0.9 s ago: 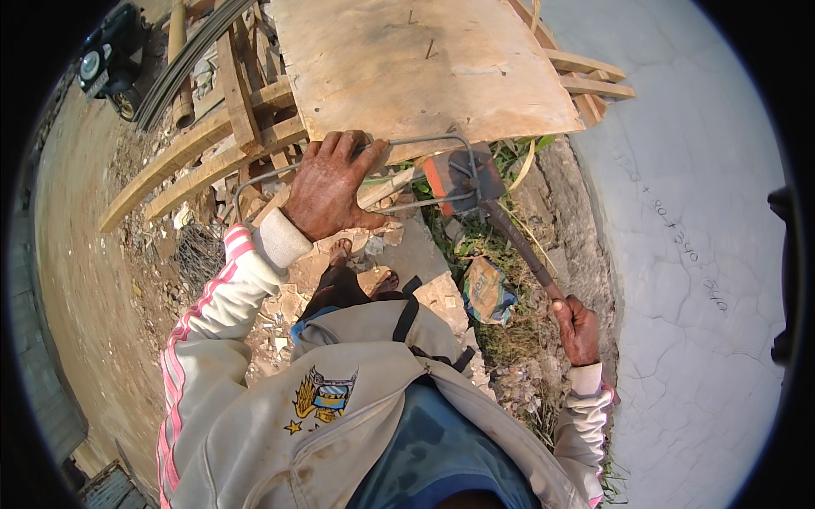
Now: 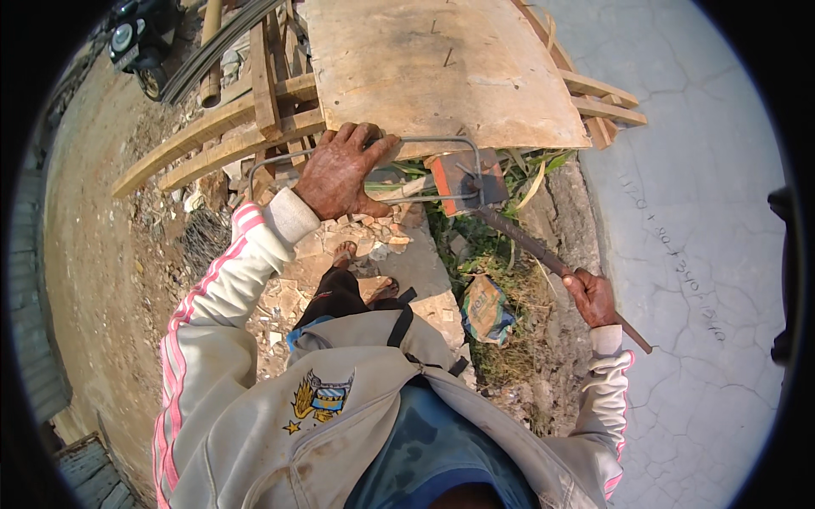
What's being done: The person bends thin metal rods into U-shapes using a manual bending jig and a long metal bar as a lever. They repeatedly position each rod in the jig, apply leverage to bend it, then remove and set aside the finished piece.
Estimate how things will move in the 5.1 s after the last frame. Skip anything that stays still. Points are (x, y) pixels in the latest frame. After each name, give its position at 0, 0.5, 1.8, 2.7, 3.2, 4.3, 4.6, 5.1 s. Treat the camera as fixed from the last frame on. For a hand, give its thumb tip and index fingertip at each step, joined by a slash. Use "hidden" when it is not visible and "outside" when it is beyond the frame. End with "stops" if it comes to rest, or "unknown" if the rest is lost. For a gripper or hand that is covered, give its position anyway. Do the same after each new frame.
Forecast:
thin metal rod bent into a rectangular loop: (372, 169) (374, 162) (403, 161) (393, 152) (396, 155) (367, 156) (355, 171) (368, 174)
long rusty metal lever bar: (560, 267) (557, 271) (448, 324) (459, 324) (465, 326) (413, 377) (339, 355) (360, 357)
left hand: (379, 211)/(391, 136) (382, 203)/(391, 130) (418, 214)/(424, 160) (417, 206)/(424, 152) (417, 202)/(425, 147) (347, 216)/(366, 172) (319, 226)/(335, 210) (327, 224)/(346, 216)
right hand: (563, 279)/(568, 284) (557, 279)/(568, 288) (422, 360)/(415, 367) (434, 385)/(426, 398) (450, 381)/(437, 395) (363, 475)/(352, 470) (277, 434)/(270, 428) (297, 431)/(287, 431)

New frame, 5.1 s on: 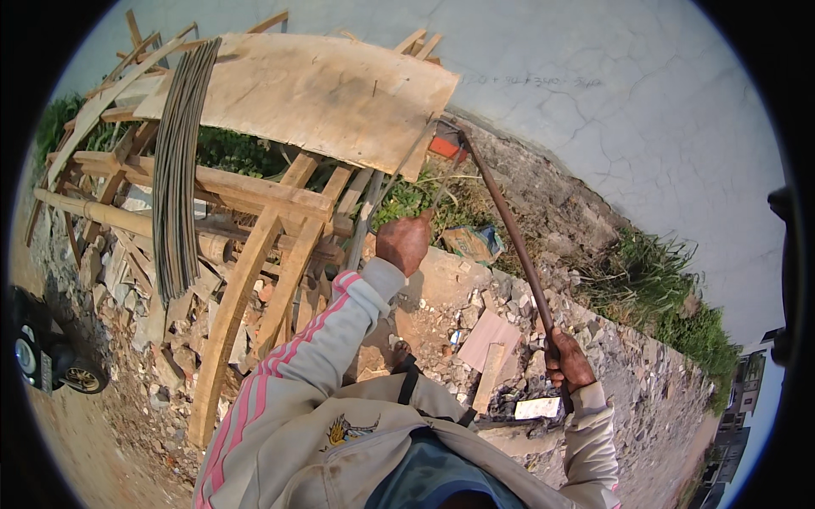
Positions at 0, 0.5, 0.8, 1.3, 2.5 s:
long rusty metal lever bar: (523, 255) (521, 256) (512, 264) (460, 270) (466, 292)
left hand: (427, 227)/(426, 215) (426, 228)/(426, 215) (429, 228)/(430, 216) (428, 228)/(428, 221) (377, 213)/(371, 204)
right hand: (557, 328)/(550, 349) (556, 331)/(546, 353) (538, 338)/(527, 361) (464, 342)/(446, 361) (460, 333)/(451, 348)

